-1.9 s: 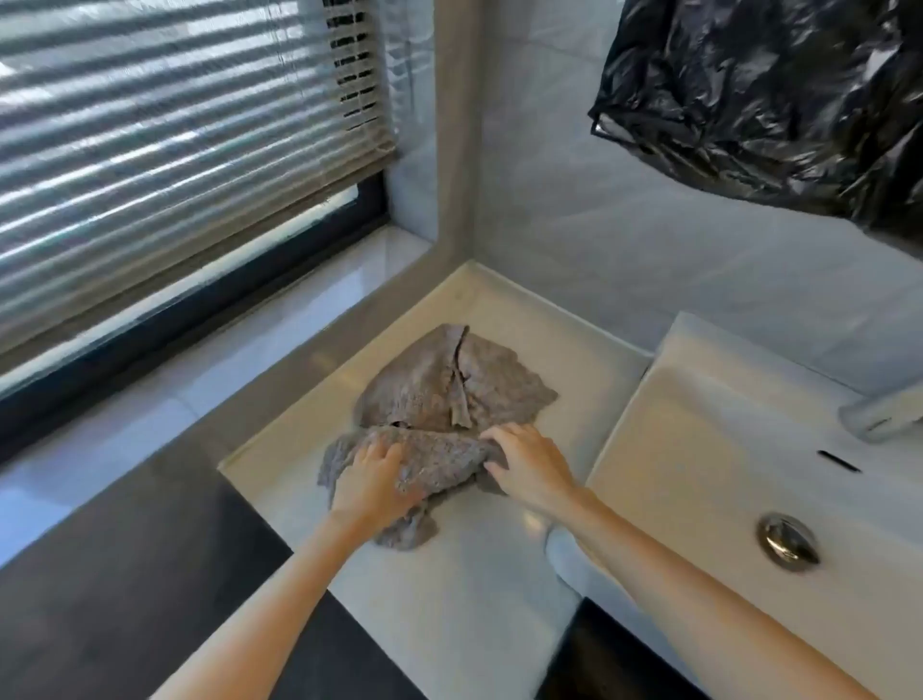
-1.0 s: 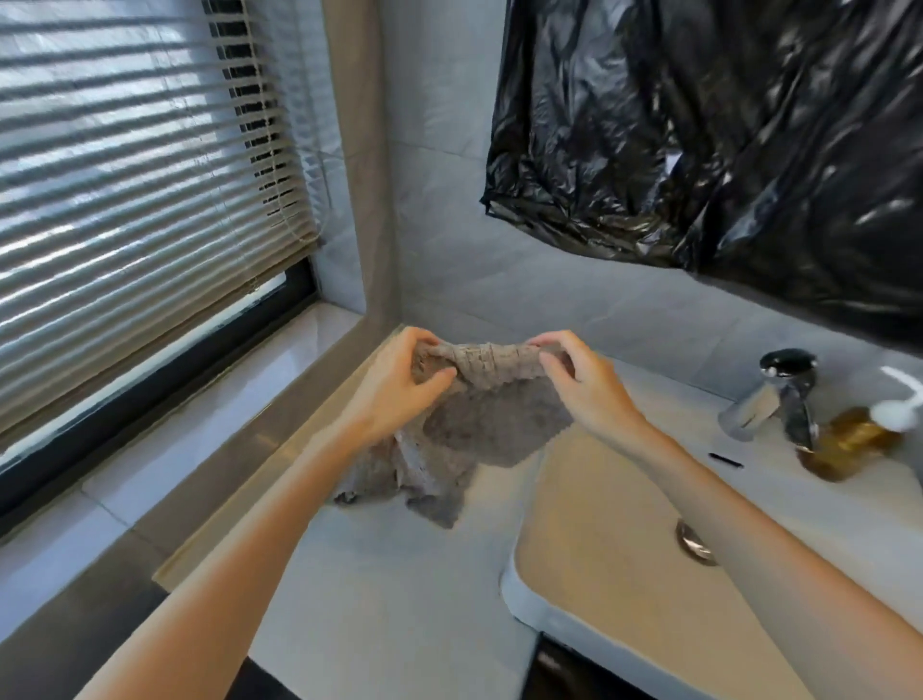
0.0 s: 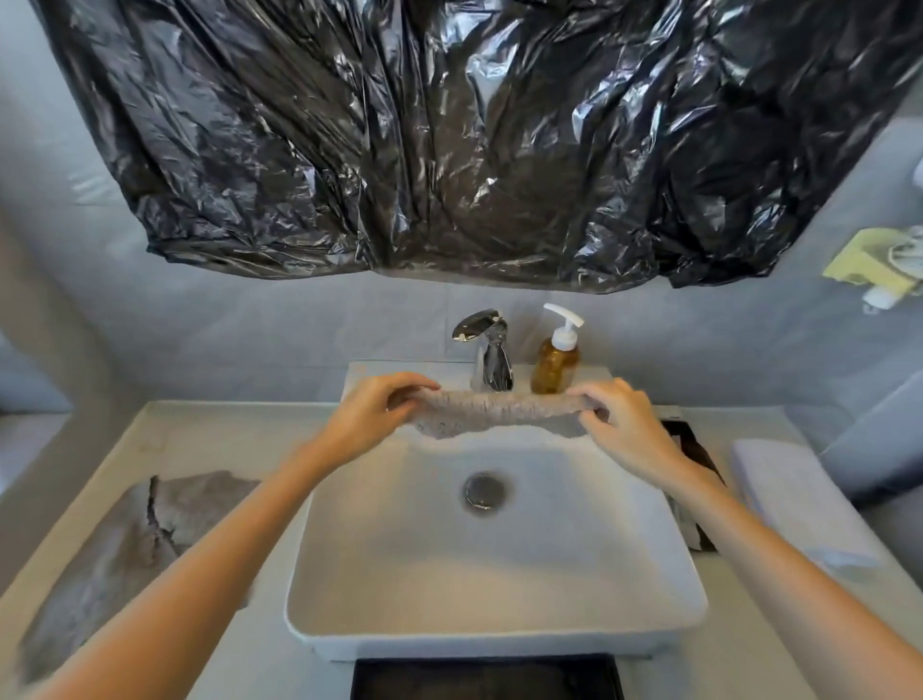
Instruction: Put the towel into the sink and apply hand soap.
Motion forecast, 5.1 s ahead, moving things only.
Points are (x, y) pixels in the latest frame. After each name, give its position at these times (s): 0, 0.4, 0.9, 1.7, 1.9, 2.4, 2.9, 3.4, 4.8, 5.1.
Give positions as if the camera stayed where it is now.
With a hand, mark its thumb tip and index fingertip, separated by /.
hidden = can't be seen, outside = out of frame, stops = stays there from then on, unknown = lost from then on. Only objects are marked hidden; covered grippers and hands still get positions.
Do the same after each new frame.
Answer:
gray fluffy towel: (498, 413) (486, 494) (487, 497) (482, 493) (483, 494) (479, 495) (485, 498) (480, 497) stops
amber soap pump bottle: (555, 361) (555, 361) (555, 361) (555, 361) (555, 361) (555, 361) (552, 368) (546, 493) (542, 502) (541, 502)
left hand: (414, 406)/(433, 394) (411, 463)/(418, 473) (440, 510)/(448, 486) (435, 464)/(438, 437) (434, 471)/(437, 447) (423, 474)/(420, 449) (420, 493)/(409, 464) (430, 500)/(422, 474) (433, 510)/(418, 484) (415, 507)/(410, 484)
right hand: (583, 408)/(561, 400) (556, 484)/(543, 479) (535, 394)/(526, 373) (460, 324)/(461, 317) (456, 334)/(459, 328) (569, 332)/(573, 309) (556, 344)/(568, 307) (537, 467)/(528, 431) (521, 419)/(515, 454) (518, 420)/(527, 449)

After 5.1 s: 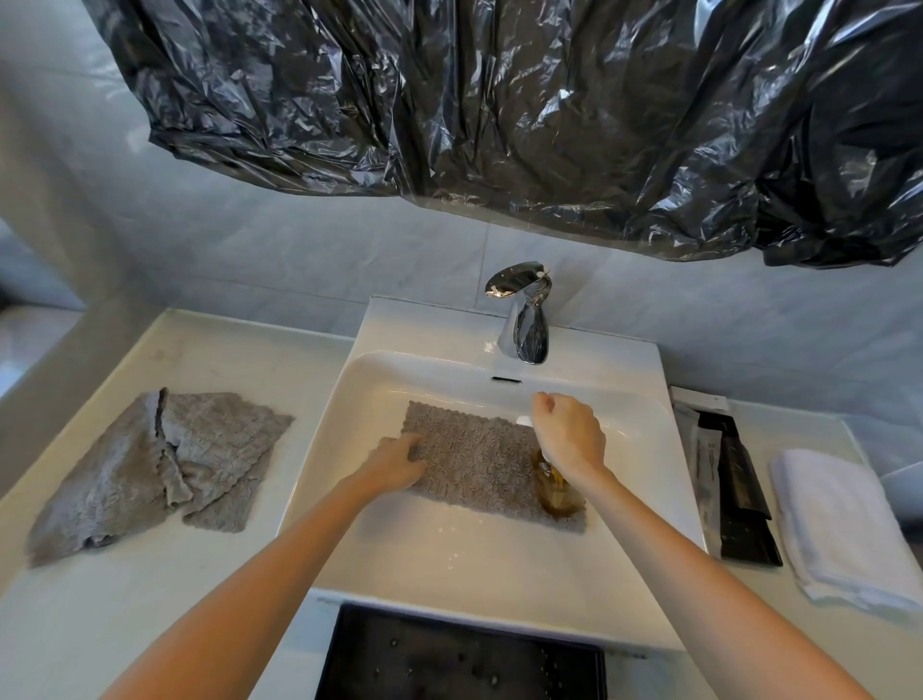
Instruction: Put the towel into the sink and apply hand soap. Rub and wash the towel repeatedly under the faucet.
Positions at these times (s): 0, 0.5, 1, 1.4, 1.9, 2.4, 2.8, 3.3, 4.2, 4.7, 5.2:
gray fluffy towel: (486, 463) (492, 466) (497, 465) (499, 466) (496, 458) (495, 459) (498, 458) (494, 461) (509, 459) (505, 459) (547, 436)
amber soap pump bottle: (555, 483) (583, 448) (595, 337) stops
left hand: (419, 465)/(418, 439) (428, 459)/(427, 431) (432, 447)/(428, 422) (453, 462)/(450, 418) (459, 475)/(438, 428) (451, 480)/(447, 431) (454, 478)/(448, 431) (454, 479)/(451, 432) (456, 478)/(452, 432) (478, 449)/(466, 423) (538, 386)/(532, 411)
right hand: (545, 394)/(550, 429) (603, 352)/(621, 398) (608, 260)/(617, 290) (621, 343)/(622, 340) (512, 474)/(528, 432) (515, 481)/(536, 435) (501, 489)/(516, 439) (491, 483)/(503, 436) (456, 468)/(476, 422) (535, 454)/(556, 424) (572, 381)/(573, 383)

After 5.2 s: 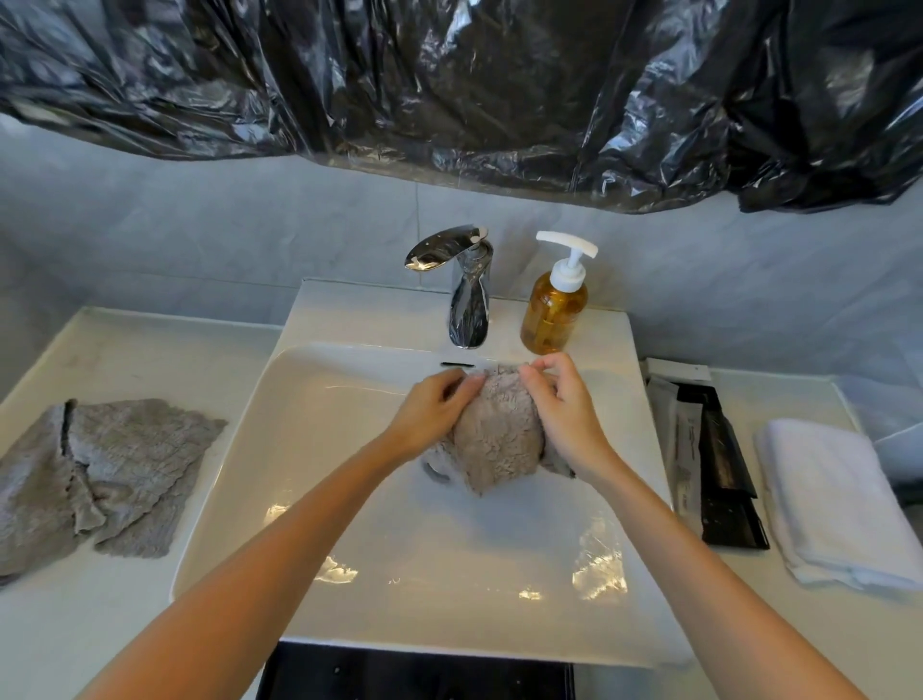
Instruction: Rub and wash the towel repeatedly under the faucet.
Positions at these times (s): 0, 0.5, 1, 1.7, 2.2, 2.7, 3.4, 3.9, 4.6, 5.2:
gray fluffy towel: (495, 429) (492, 487) (482, 496) (484, 491) (490, 493) (466, 510) (411, 474) (395, 490) (460, 426) (434, 451)
left hand: (483, 372)/(478, 401) (471, 387)/(503, 419) (470, 383)/(491, 407) (472, 364)/(494, 398) (470, 386)/(499, 423) (450, 383)/(474, 424) (412, 373)/(420, 400) (396, 396)/(406, 420) (453, 364)/(454, 380) (425, 355)/(437, 386)
right hand: (520, 364)/(523, 365) (498, 365)/(498, 382) (494, 363)/(491, 378) (504, 361)/(501, 379) (511, 353)/(510, 366) (489, 349)/(488, 363) (421, 390)/(419, 400) (411, 415)/(410, 419) (483, 381)/(475, 389) (438, 367)/(428, 403)

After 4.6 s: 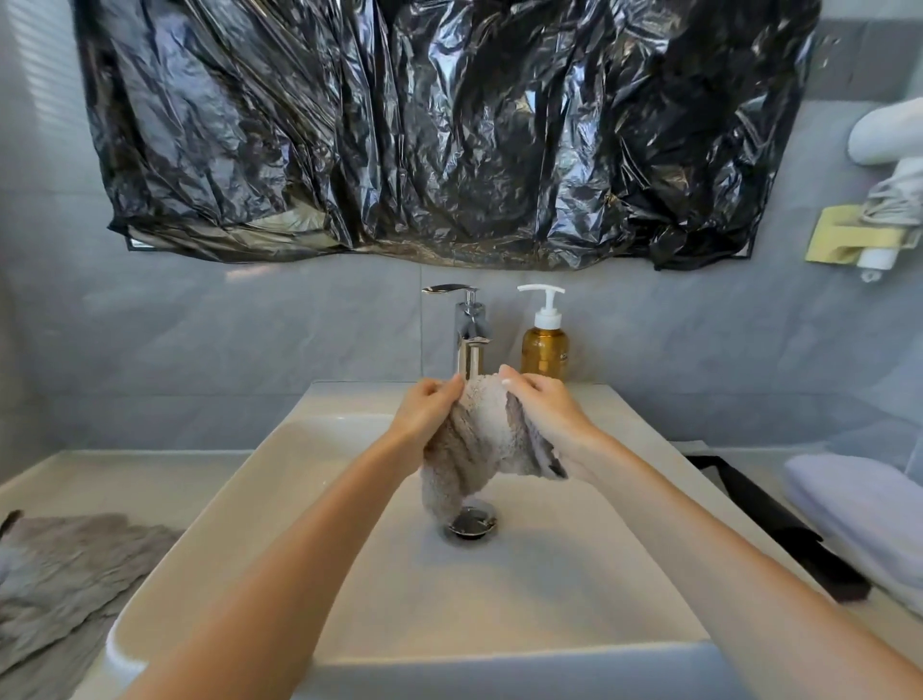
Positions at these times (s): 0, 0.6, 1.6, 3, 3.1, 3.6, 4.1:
gray fluffy towel: (480, 440) (455, 480) (492, 431) (467, 458) (458, 458) (465, 461) (481, 439)
left hand: (466, 375)/(468, 399) (439, 380)/(453, 402) (504, 416)/(497, 403) (462, 347)/(480, 385) (450, 342)/(468, 383) (450, 347)/(472, 379) (471, 354)/(493, 394)
right hand: (498, 364)/(490, 388) (454, 376)/(447, 408) (516, 345)/(506, 372) (475, 355)/(467, 387) (462, 356)/(458, 390) (468, 362)/(463, 392) (493, 340)/(484, 371)

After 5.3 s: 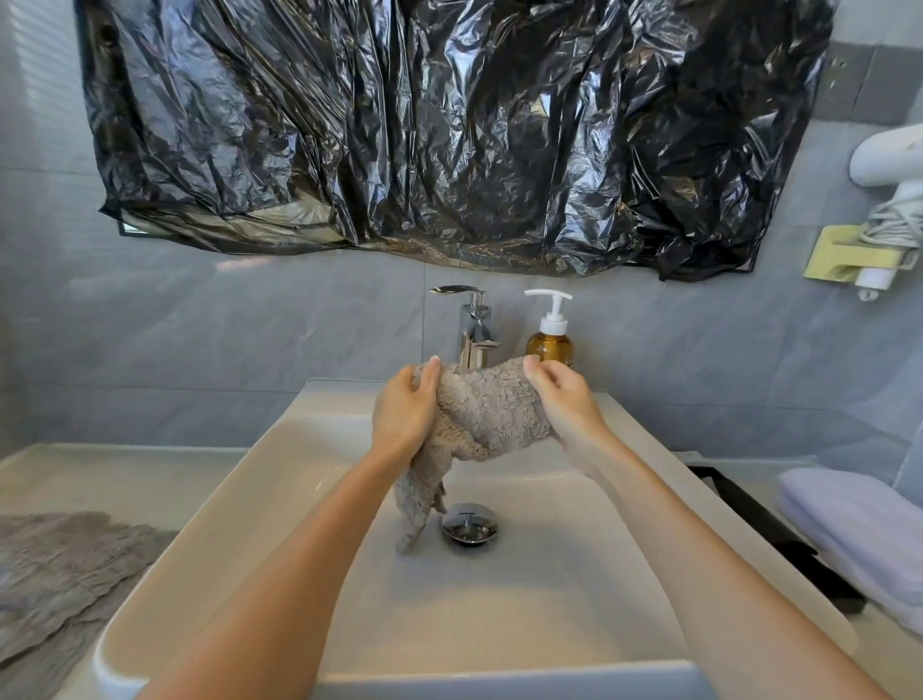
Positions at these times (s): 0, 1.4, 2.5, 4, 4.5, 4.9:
gray fluffy towel: (469, 426) (467, 488) (472, 434) (500, 510) (497, 494) (461, 459)
left hand: (438, 352)/(442, 377) (451, 365)/(472, 402) (471, 361)/(469, 378) (492, 373)/(504, 418) (491, 379)/(503, 413) (447, 345)/(448, 386)
right hand: (523, 356)/(514, 373) (477, 378)/(453, 394) (513, 372)/(515, 386) (521, 366)/(523, 371) (520, 366)/(522, 370) (517, 352)/(502, 387)

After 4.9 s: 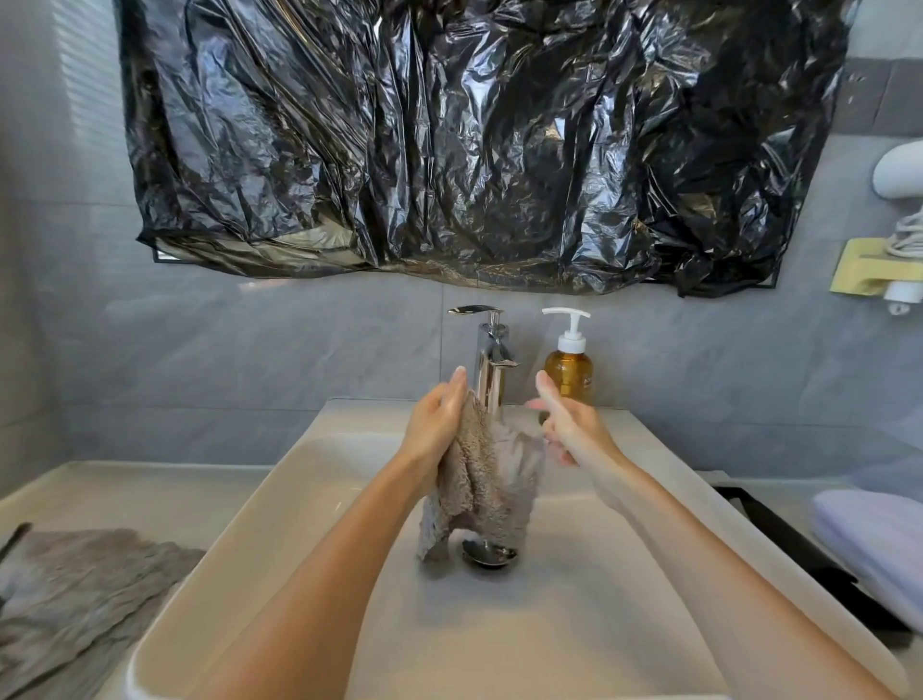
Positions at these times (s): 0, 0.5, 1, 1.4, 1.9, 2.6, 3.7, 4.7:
gray fluffy towel: (480, 479) (492, 469) (500, 484) (522, 482) (494, 526) (514, 547) (508, 545) (514, 482)
left hand: (466, 365)/(467, 405) (489, 408)/(480, 401) (484, 398)/(479, 421) (494, 416)/(487, 417) (453, 386)/(464, 419) (496, 396)/(516, 438) (486, 386)/(515, 423) (513, 392)/(497, 411)
right hand: (535, 372)/(520, 406) (535, 434)/(536, 407) (556, 399)/(542, 403) (574, 386)/(560, 381) (472, 421)/(483, 452) (507, 412)/(496, 433) (503, 408)/(487, 436) (575, 366)/(561, 375)

